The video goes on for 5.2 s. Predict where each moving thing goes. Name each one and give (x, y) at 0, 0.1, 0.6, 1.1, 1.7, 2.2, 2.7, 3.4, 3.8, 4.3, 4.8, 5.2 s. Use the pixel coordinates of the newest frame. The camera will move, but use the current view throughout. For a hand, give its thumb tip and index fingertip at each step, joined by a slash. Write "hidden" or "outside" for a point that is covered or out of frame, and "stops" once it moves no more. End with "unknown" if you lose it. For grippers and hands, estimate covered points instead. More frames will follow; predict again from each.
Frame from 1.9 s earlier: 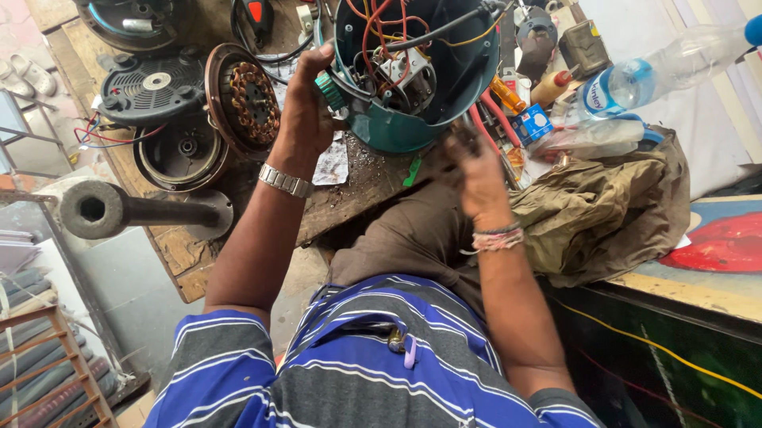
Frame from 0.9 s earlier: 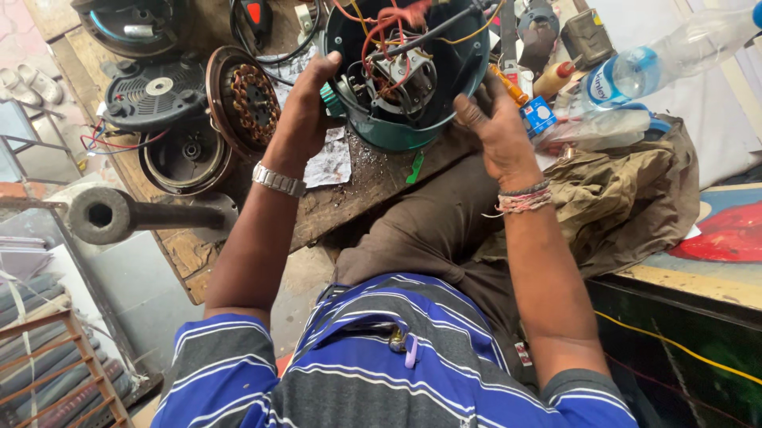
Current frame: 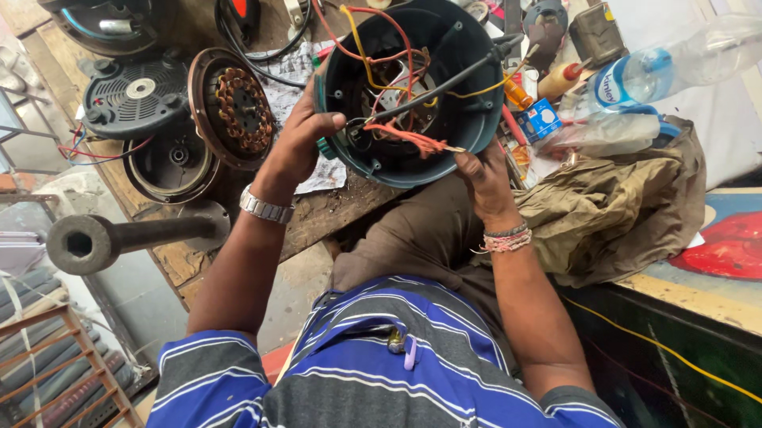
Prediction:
teal mixer grinder housing with motor and wires: (408, 93) (405, 90) (408, 75) (389, 70) (388, 75) (392, 80) (393, 75) (399, 78) (405, 72) (400, 75) (401, 83) (419, 155)
left hand: (338, 123)/(341, 53) (335, 122)/(338, 52) (335, 95)/(345, 49) (301, 58)/(321, 52) (303, 62)/(323, 58) (307, 76)/(323, 61) (318, 85)/(329, 62) (315, 73)/(323, 42) (327, 80)/(312, 39) (332, 74)/(336, 44) (324, 92)/(345, 77) (353, 198)/(353, 100)
right hand: (460, 153)/(463, 119) (459, 152)/(465, 115) (462, 131)/(465, 99) (430, 140)/(452, 107) (393, 167)/(415, 135) (436, 151)/(466, 100) (439, 150)/(460, 86) (445, 114)/(481, 48) (461, 103)/(500, 56) (455, 106)/(487, 57) (451, 128)/(451, 93) (452, 207)/(466, 172)

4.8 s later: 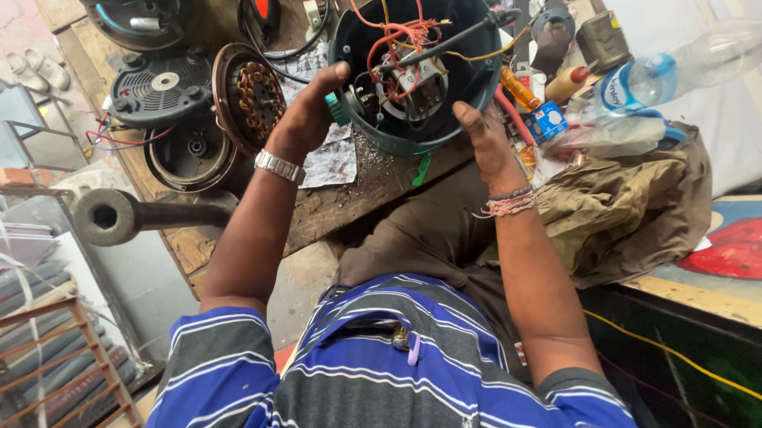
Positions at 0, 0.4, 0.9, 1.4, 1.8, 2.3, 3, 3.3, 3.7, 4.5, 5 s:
teal mixer grinder housing with motor and wires: (413, 69) (428, 140) (435, 135) (432, 143) (443, 150) (444, 143) (414, 67) (415, 66) (413, 68) (424, 80) (422, 72)
left hand: (340, 71)/(359, 62) (366, 171)/(366, 82) (376, 166)/(374, 79) (375, 176)/(373, 86) (383, 184)/(385, 93) (382, 174)/(377, 85) (345, 78)/(355, 56) (337, 77)/(351, 53) (340, 85)/(352, 56) (373, 121)/(352, 75) (352, 66)/(362, 52)
right hand: (459, 113)/(460, 82) (457, 195)/(472, 163) (462, 190)/(475, 154) (453, 204)/(467, 165) (458, 211)/(471, 163) (464, 200)/(480, 152) (457, 118)/(465, 81) (465, 114)/(471, 79) (468, 109)/(469, 74) (487, 95)/(463, 91) (471, 109)/(468, 85)

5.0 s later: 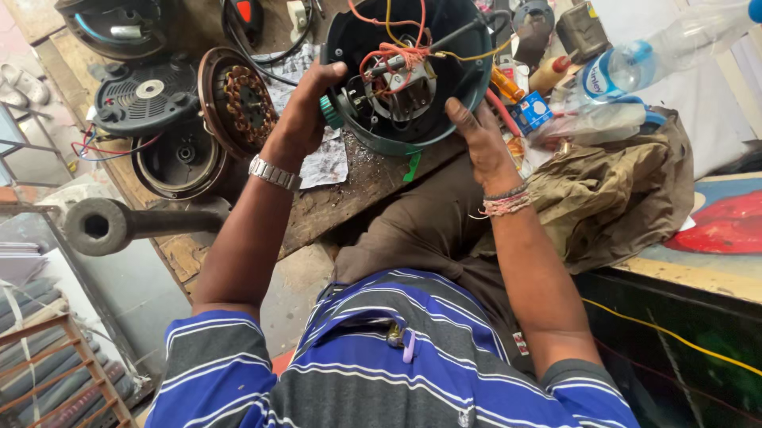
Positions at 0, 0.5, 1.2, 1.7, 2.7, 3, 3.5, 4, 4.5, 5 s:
teal mixer grinder housing with motor and wires: (406, 71) (408, 73) (401, 70) (399, 76) (390, 71) (394, 72) (395, 71) stops
left hand: (336, 69)/(346, 54) (335, 73)/(346, 38) (321, 56)/(342, 53) (326, 58)/(342, 65) (318, 59)/(332, 58) (324, 64)/(337, 53) (323, 64)/(335, 63) (325, 63)/(335, 69) (328, 67)/(343, 74) (326, 69)/(351, 77)
right hand: (456, 106)/(453, 82) (496, 109)/(464, 87) (475, 116)/(464, 79) (456, 130)/(459, 89) (452, 130)/(456, 98) (439, 146)/(448, 108) (440, 150)/(444, 112) (453, 98)/(456, 63) (458, 110)/(458, 73) (443, 127)/(451, 89)

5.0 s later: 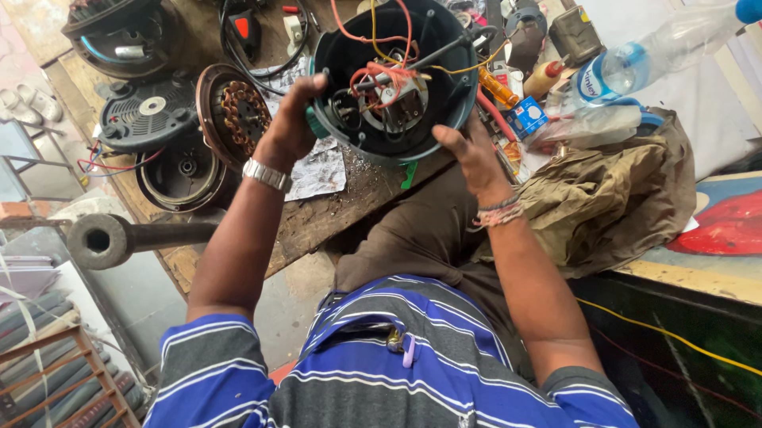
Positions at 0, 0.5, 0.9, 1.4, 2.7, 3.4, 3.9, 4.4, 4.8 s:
teal mixer grinder housing with motor and wires: (395, 81) (415, 154) (422, 154) (430, 157) (387, 77) (385, 86) stops
left hand: (321, 79)/(346, 85) (351, 180)/(353, 97) (359, 187)/(358, 99) (369, 194)/(366, 103) (313, 92)/(339, 87) (312, 90)/(320, 68) (330, 93)/(310, 41) (318, 98)/(288, 41) (313, 88)/(310, 43)
right hand: (438, 133)/(447, 93) (447, 209)/(458, 170) (451, 211)/(461, 170) (457, 218)/(459, 171) (438, 126)/(439, 83) (443, 134)/(490, 78) (424, 142)/(413, 141) (426, 141)/(411, 142) (421, 154)/(411, 149)

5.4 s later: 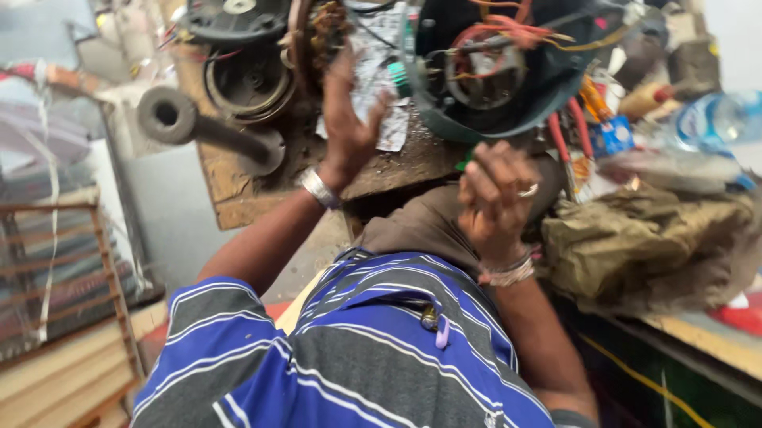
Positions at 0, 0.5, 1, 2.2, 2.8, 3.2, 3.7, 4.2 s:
left hand: (382, 92)/(355, 47) (303, 143)/(302, 109) (310, 151)/(311, 152) (300, 152)/(303, 145) (326, 172)/(328, 174) (331, 176)/(333, 173) (435, 26)/outside (436, 46)/outside
right hand: (464, 179)/(468, 164) (421, 203)/(419, 186) (424, 201)/(423, 187) (413, 156)/(399, 158) (397, 161)/(386, 159) (410, 160)/(398, 157) (467, 171)/(462, 165) (488, 163)/(481, 167)

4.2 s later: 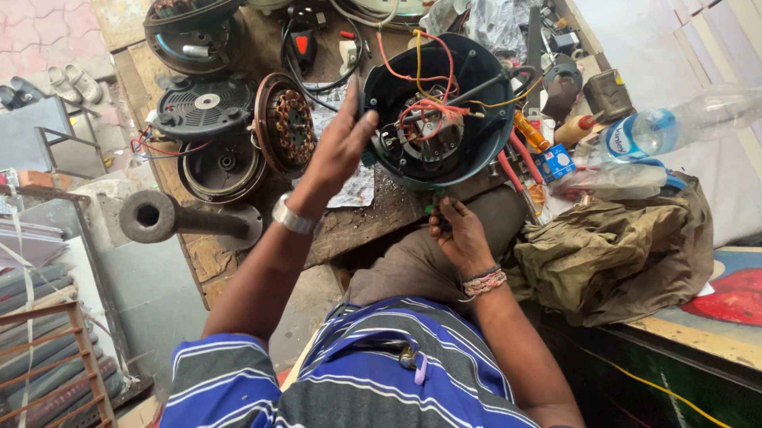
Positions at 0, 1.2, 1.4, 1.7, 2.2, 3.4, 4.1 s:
teal mixer grinder housing with motor and wires: (436, 112) (416, 91) (411, 93) (410, 92) (413, 92) (415, 99) (410, 100)
left hand: (376, 112)/(354, 72) (364, 52)/(379, 36) (366, 49)/(377, 39) (364, 51)/(374, 42) (364, 49)/(375, 44) (364, 57)/(375, 39) (362, 62)/(375, 47)
right hand: (446, 200)/(441, 204) (474, 154)/(477, 146) (468, 153)/(471, 147) (447, 169)/(452, 159) (433, 172)/(440, 160) (466, 124)/(467, 116) (465, 121)/(469, 113)

